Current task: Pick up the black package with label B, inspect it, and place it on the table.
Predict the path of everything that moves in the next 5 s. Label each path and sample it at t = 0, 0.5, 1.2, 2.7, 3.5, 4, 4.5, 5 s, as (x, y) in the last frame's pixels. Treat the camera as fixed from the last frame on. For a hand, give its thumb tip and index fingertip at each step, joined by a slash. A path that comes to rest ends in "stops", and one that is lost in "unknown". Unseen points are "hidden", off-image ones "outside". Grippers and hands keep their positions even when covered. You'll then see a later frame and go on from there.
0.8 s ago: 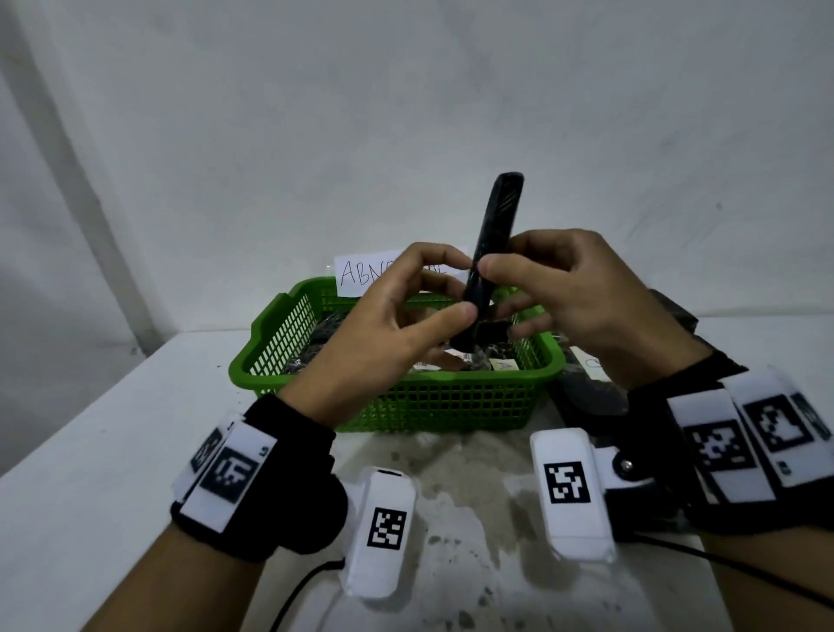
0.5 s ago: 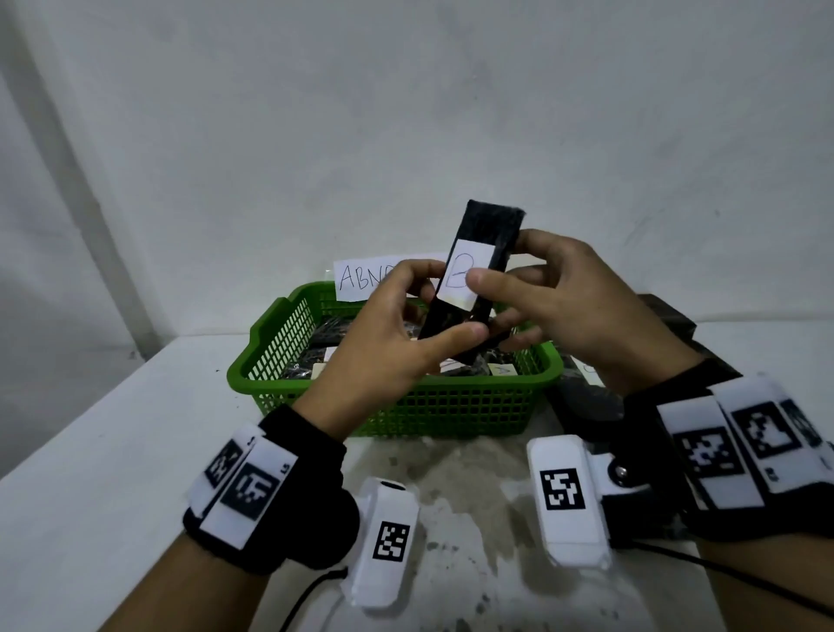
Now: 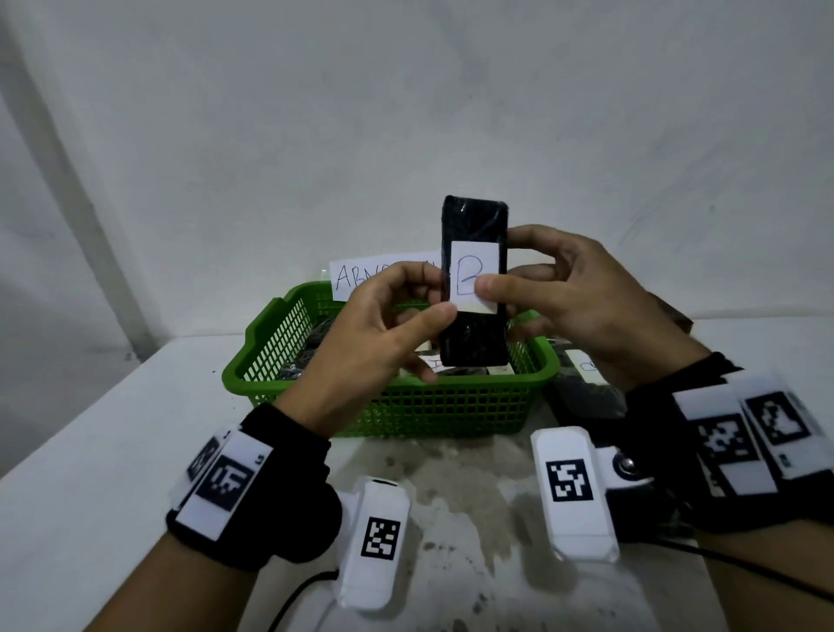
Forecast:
black package with label B: (474, 280) (471, 288) (477, 293) (483, 288) (454, 275) (437, 288) (438, 302) (440, 284)
left hand: (450, 311)/(450, 285) (449, 310)/(446, 292) (481, 326)/(463, 312) (475, 337)/(469, 300) (448, 336)/(444, 268) (400, 260)/(435, 276) (417, 270)/(402, 225) (417, 259)/(432, 237)
right hand: (476, 284)/(478, 243) (475, 286)/(489, 252) (458, 279)/(465, 256) (469, 271)/(464, 253) (460, 265)/(463, 252) (458, 282)/(455, 241) (442, 308)/(440, 264) (452, 331)/(442, 248)

